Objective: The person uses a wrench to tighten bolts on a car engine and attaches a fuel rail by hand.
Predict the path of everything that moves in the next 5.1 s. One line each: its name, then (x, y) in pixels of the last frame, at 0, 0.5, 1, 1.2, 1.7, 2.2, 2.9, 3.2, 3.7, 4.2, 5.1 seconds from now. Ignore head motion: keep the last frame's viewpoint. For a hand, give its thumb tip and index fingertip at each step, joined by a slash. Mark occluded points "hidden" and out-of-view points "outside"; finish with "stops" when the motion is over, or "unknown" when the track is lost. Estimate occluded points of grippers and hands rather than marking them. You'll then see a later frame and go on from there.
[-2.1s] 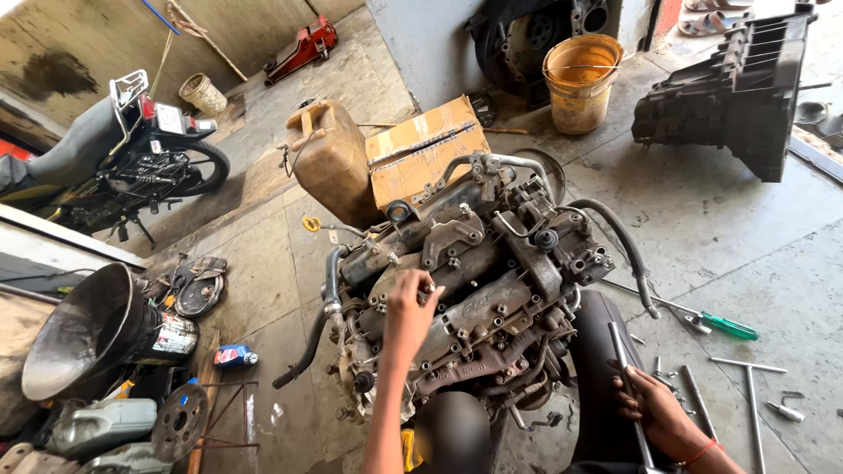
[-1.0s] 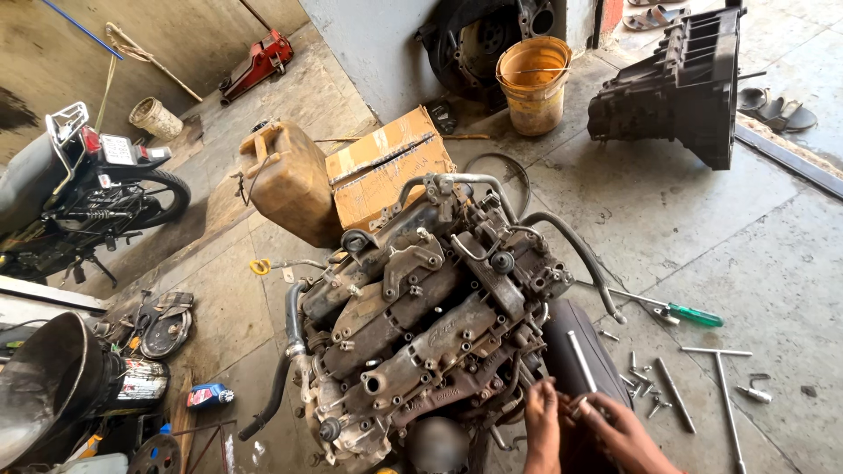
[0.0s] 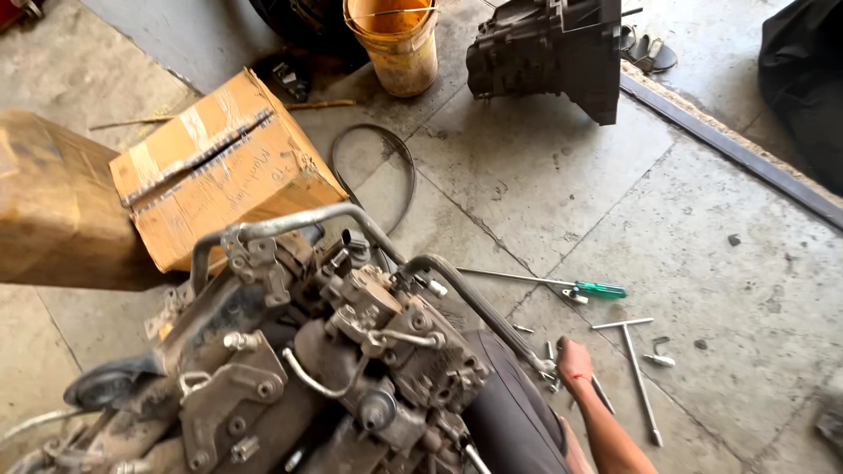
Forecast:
steel sliding T-handle socket wrench: (477, 459) (505, 455) outside outside (323, 436) (307, 467) outside outside (295, 462) (300, 455) (297, 453)
left hand: (496, 431)/(509, 445) (530, 436)/(539, 453) outside outside (207, 436)/(190, 412) (183, 439)/(168, 416) (198, 442)/(184, 417) (193, 447)/(177, 424) (187, 443)/(167, 420) (198, 440)/(178, 414) (195, 443)/(173, 419)
right hand: (557, 341)/(554, 336) (573, 375)/(576, 372) (691, 431)/(658, 437) (682, 417)/(645, 429) (390, 471)/(370, 428) outside/(356, 473) outside outside outside outside/(354, 471) outside/(350, 468)

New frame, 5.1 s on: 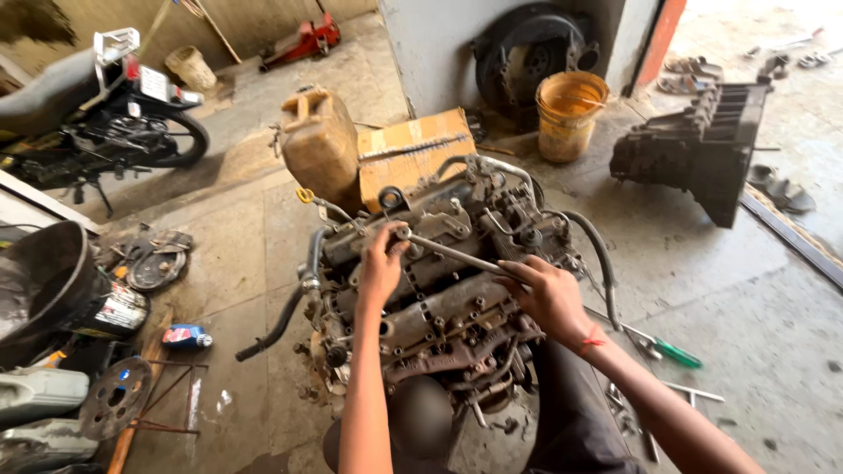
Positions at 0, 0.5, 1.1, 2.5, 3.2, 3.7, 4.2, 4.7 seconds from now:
steel sliding T-handle socket wrench: (468, 259) (461, 256) (463, 230) (441, 211) (442, 209) (440, 205) (436, 201) (446, 206)
left hand: (407, 244)/(404, 225) (406, 241)/(402, 225) (406, 237)/(399, 222) (407, 243)/(400, 227) (408, 247)/(405, 233) (407, 246)/(403, 233) (430, 218)/(407, 235) (439, 219)/(421, 229)
right hand: (502, 287)/(501, 268) (499, 282)/(499, 263) (513, 231)/(513, 220) (489, 183)/(477, 180) (493, 185)/(480, 177) (484, 178)/(474, 172) (482, 174)/(462, 166) (487, 185)/(475, 173)

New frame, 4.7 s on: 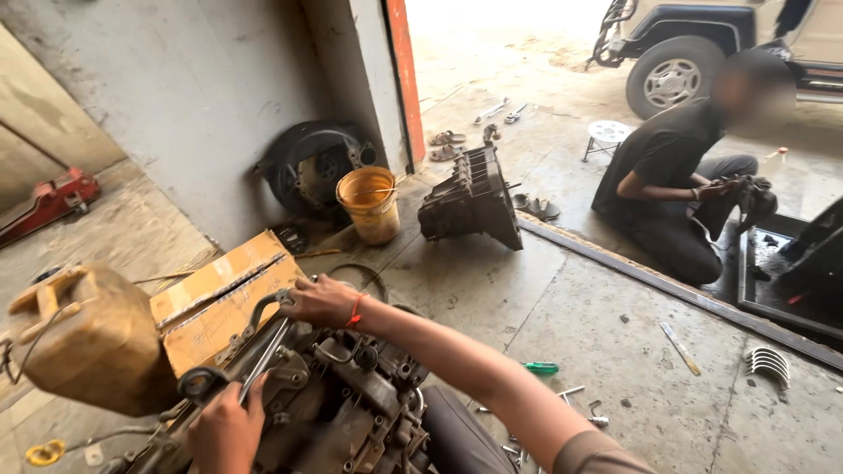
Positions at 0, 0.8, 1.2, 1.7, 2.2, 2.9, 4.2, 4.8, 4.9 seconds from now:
right hand: (304, 315)/(287, 308) (292, 300)/(278, 302) (286, 298)/(267, 298) (283, 305)/(285, 302) (289, 302)/(290, 305) (291, 301)/(287, 305) (300, 290)/(285, 297) stops

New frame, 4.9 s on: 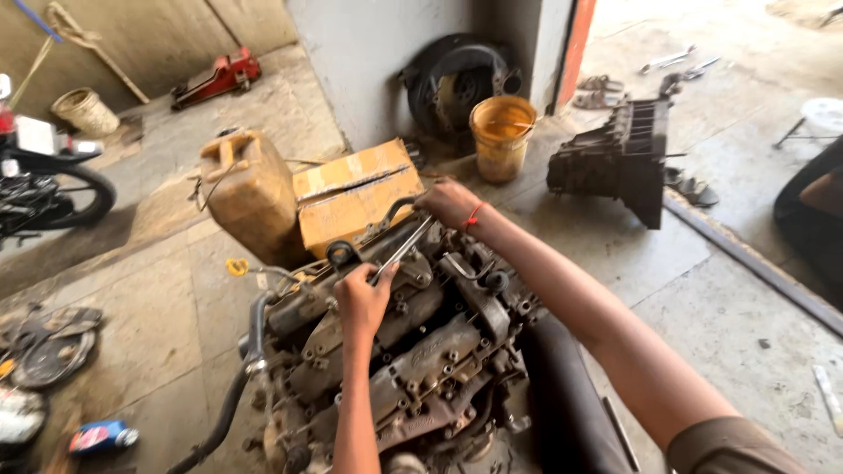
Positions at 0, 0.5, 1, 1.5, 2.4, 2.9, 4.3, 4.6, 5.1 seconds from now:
left hand: (394, 263)/(378, 276) (399, 271)/(381, 279) (395, 274)/(380, 287) (379, 273)/(375, 289) (399, 267)/(378, 283) (396, 270)/(374, 285) (384, 266)/(390, 279) stops

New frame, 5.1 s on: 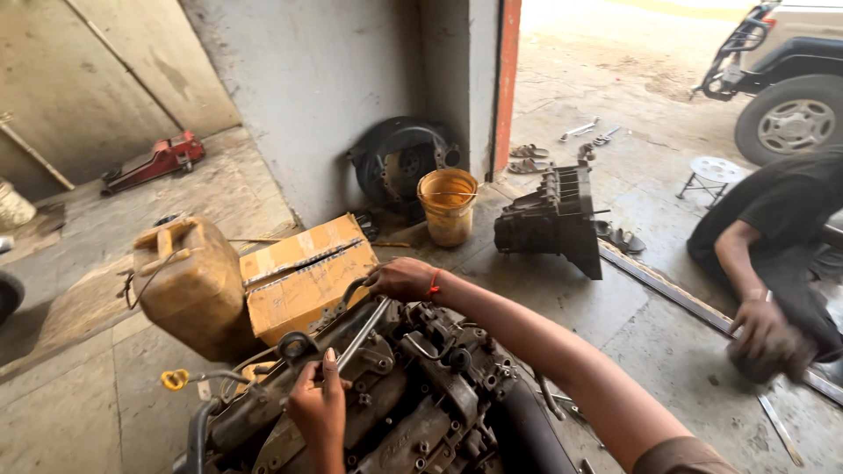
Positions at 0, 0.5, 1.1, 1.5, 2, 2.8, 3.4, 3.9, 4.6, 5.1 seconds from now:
steel sliding T-handle socket wrench: (360, 336) (358, 339) (357, 341) (355, 341) (326, 335) (281, 348) (288, 350) (291, 362) (302, 389) (344, 449)
left hand: (332, 354)/(336, 367) (315, 366)/(330, 385) (313, 366)/(331, 386) (313, 367)/(329, 385) (289, 369)/(306, 390) (323, 376)/(320, 377) (326, 375)/(318, 374) (330, 378)/(315, 373) (323, 383)/(305, 374) (324, 386)/(306, 374)
right hand: (378, 291)/(374, 296) (376, 292)/(374, 295) (374, 293)/(371, 295) (374, 292)/(373, 293) (345, 284)/(350, 285) (239, 312)/(235, 310) (260, 327)/(271, 317) (275, 355)/(283, 337) (334, 455)/(347, 438) outside

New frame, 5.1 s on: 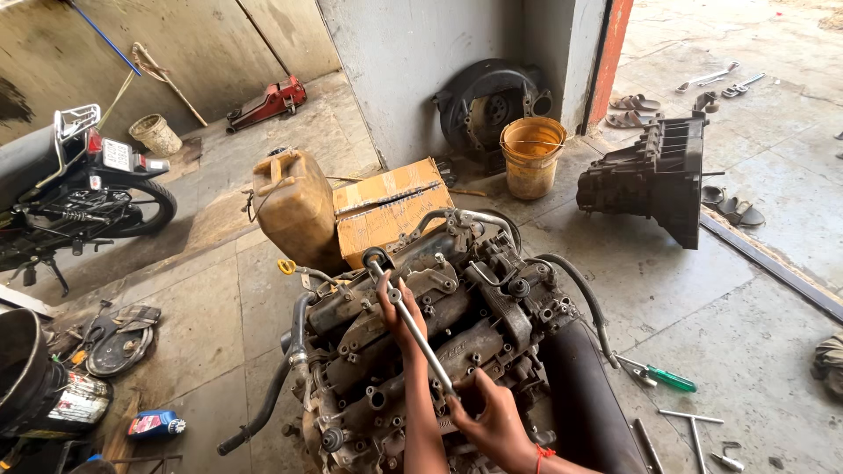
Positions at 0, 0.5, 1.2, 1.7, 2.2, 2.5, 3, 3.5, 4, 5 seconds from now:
steel sliding T-handle socket wrench: (415, 332) (439, 353) (460, 294) (456, 266) (447, 263) (438, 268) (416, 258) (382, 263) (362, 287) (400, 293)
left hand: (402, 284)/(388, 272) (403, 283)/(385, 271) (403, 284)/(396, 280) (406, 286)/(395, 281) (409, 295)/(380, 282) (414, 292)/(398, 284) (413, 284)/(415, 290) (412, 282)/(413, 286) (418, 289)/(415, 287) (406, 285)/(408, 285)
right hand: (451, 400)/(461, 392) (483, 419)/(481, 400) (532, 300)/(520, 282) (510, 244)/(506, 241) (491, 227)/(489, 224) (492, 232)/(492, 231) (443, 197)/(445, 190) (341, 215)/(341, 206) (310, 269)/(303, 261) (466, 325)/(469, 315)

